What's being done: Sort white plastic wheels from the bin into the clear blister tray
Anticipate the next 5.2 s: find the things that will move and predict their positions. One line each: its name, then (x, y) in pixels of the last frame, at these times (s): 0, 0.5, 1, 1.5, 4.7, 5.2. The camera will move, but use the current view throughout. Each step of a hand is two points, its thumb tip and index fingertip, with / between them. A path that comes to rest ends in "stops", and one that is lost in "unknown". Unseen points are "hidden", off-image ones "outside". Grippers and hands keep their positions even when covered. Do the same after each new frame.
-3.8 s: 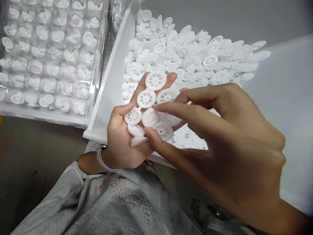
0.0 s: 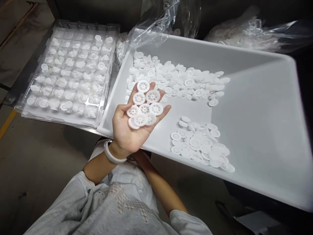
handful of white plastic wheels: (144, 106) (145, 107) (148, 107) (147, 107) (151, 108) (151, 108)
left hand: (135, 101)/(139, 82) (134, 101)/(139, 87) (137, 101)/(144, 87) stops

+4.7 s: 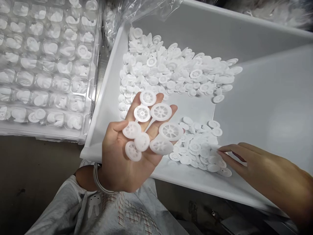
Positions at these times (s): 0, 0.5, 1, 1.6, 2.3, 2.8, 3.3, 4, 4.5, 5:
handful of white plastic wheels: (151, 125) (151, 126) (153, 127) (148, 127) (151, 128) (150, 128) (149, 127) (151, 129) (153, 130) (155, 131)
left hand: (131, 118)/(141, 90) (131, 117)/(140, 90) (133, 118)/(145, 87) (133, 117)/(146, 89) (132, 117)/(138, 90) (132, 117)/(141, 89) (129, 117)/(137, 88) (131, 116)/(143, 90) (132, 117)/(148, 89) (134, 115)/(153, 91)

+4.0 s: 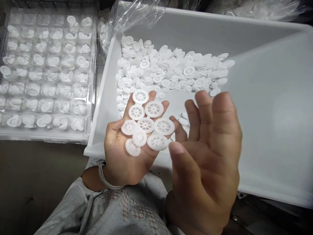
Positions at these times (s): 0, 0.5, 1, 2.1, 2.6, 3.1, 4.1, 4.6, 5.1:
handful of white plastic wheels: (146, 124) (147, 124) (150, 125) (141, 122) (142, 122) (142, 122) (145, 123) (195, 128) (189, 138)
left hand: (126, 114)/(136, 90) (127, 114)/(140, 89) (129, 113)/(145, 90) (123, 111)/(134, 87) (123, 113)/(131, 88) (124, 115)/(130, 90) (127, 113)/(140, 85) unknown
right hand: (170, 143)/(228, 94) (163, 138)/(192, 96) (159, 133)/(189, 91) (151, 140)/(176, 100) (151, 138)/(179, 101) (141, 149)/(148, 131) unknown

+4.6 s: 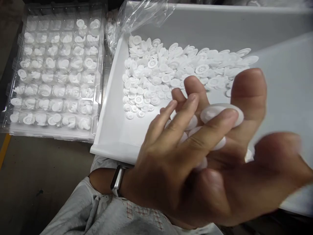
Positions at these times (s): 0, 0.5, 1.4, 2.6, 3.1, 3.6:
handful of white plastic wheels: (203, 131) (198, 140) (166, 145) (163, 139) (159, 138) (162, 136)
small bunch of white plastic wheels: hidden hidden (205, 148) (231, 167) (228, 174) (226, 181)
right hand: (267, 134)/(235, 74) (252, 122)/(246, 104) (258, 117)/(246, 129) (275, 143)/(253, 165) unknown

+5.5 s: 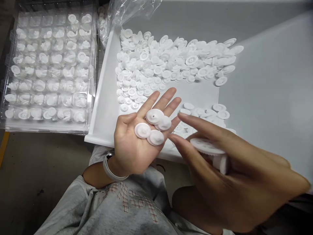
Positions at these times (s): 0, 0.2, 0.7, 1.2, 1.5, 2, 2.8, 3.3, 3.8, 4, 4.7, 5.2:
small bunch of white plastic wheels: (211, 152) (193, 138) (190, 136) (199, 137) (203, 146) (189, 155) (208, 146) (231, 140) (221, 133) (202, 126) (222, 121) (186, 101)
left hand: (137, 109)/(160, 87) (140, 111)/(170, 87) (142, 110)/(163, 87) (138, 107)/(156, 89) (137, 107)/(156, 88) (133, 106)/(156, 88) (135, 107)/(154, 86) (135, 107)/(145, 86) (135, 106)/(150, 85) (135, 105)/(152, 84) (138, 106)/(154, 85) (142, 105)/(159, 88)
right hand: (172, 131)/(173, 117) (159, 125)/(163, 115) (157, 122)/(160, 108) (162, 128)/(170, 113) (163, 134)/(177, 117) (160, 143)/(160, 131) (174, 135)/(173, 122) (228, 97)/(237, 130) (177, 120)/(182, 112) (166, 128)/(167, 116) (177, 114)/(175, 114) (158, 114)/(153, 109)

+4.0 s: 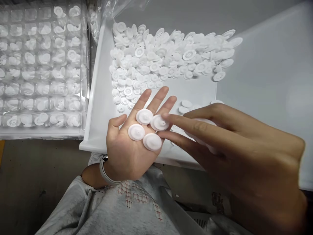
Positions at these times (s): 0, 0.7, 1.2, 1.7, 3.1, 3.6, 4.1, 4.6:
handful of white plastic wheels: (148, 129) (149, 130) (152, 130) (154, 128) (155, 121) (154, 120) (158, 113) (160, 115)
small bunch of white plastic wheels: (203, 133) (227, 129) (185, 105) (190, 122) hidden (179, 159) (196, 137) (201, 140)
left hand: (130, 109)/(148, 85) (134, 110)/(150, 86) (138, 109)/(155, 89) (140, 109)/(162, 87) (139, 108)/(154, 87) (138, 108)/(152, 86) (136, 108)/(153, 83) (142, 111)/(158, 87)
right hand: (165, 134)/(165, 121) (176, 119)/(174, 119) (155, 119)/(149, 114) (175, 111)/(162, 111) (191, 148)/(177, 134) (160, 148)/(154, 136) (163, 129)/(168, 130) (164, 126)/(166, 138)

